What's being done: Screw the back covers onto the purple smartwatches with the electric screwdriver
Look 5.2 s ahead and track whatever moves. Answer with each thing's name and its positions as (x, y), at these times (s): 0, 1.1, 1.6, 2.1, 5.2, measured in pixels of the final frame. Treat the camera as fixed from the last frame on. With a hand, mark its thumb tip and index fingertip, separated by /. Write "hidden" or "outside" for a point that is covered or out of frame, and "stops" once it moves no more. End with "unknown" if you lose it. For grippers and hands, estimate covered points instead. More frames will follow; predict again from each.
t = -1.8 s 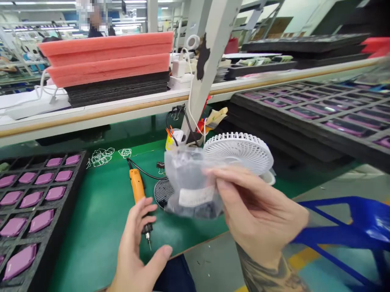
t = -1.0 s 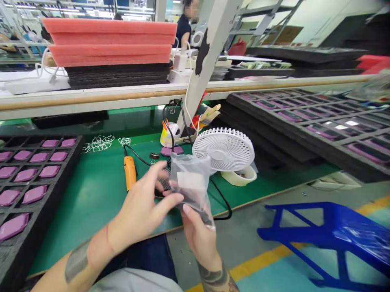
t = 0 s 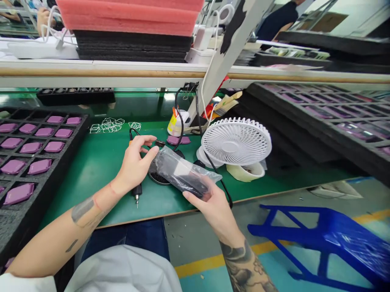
clear plastic bag of screws: (183, 174) (202, 175) (203, 177) (207, 178) hidden
left hand: (159, 144)/(154, 141) (181, 182)/(184, 175) (181, 183)/(184, 174) (182, 186)/(184, 175) unknown
right hand: (186, 183)/(189, 173) (192, 181)/(196, 173) (190, 183)/(195, 175) (192, 183)/(196, 175) (191, 234)/(215, 188)

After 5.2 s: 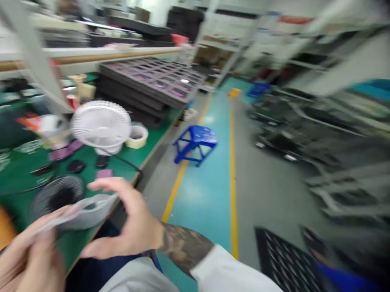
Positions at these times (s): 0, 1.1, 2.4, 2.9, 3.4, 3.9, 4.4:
round perforated screw tray: (58, 200) (58, 200) (58, 200) (58, 208) (58, 217) (62, 211) (63, 209)
right hand: (74, 270)/(93, 189) (82, 185)/(89, 170) unknown

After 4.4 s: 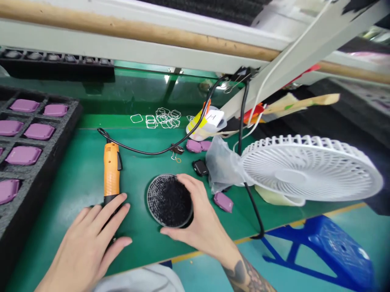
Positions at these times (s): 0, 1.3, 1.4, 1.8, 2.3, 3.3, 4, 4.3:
left hand: (127, 231)/(129, 208) (128, 232)/(130, 208) (129, 233)/(130, 208) (127, 232)/(129, 207) (127, 232)/(131, 206) (144, 246)/(143, 210) (146, 245)/(145, 212) (145, 255)/(145, 213)
right hand: (162, 220)/(179, 176) (172, 217)/(179, 179) (172, 220)/(177, 181) (172, 218)/(178, 179) (172, 219)/(180, 178) (154, 229)/(162, 191) (166, 226)/(157, 201) (160, 220)/(164, 188)

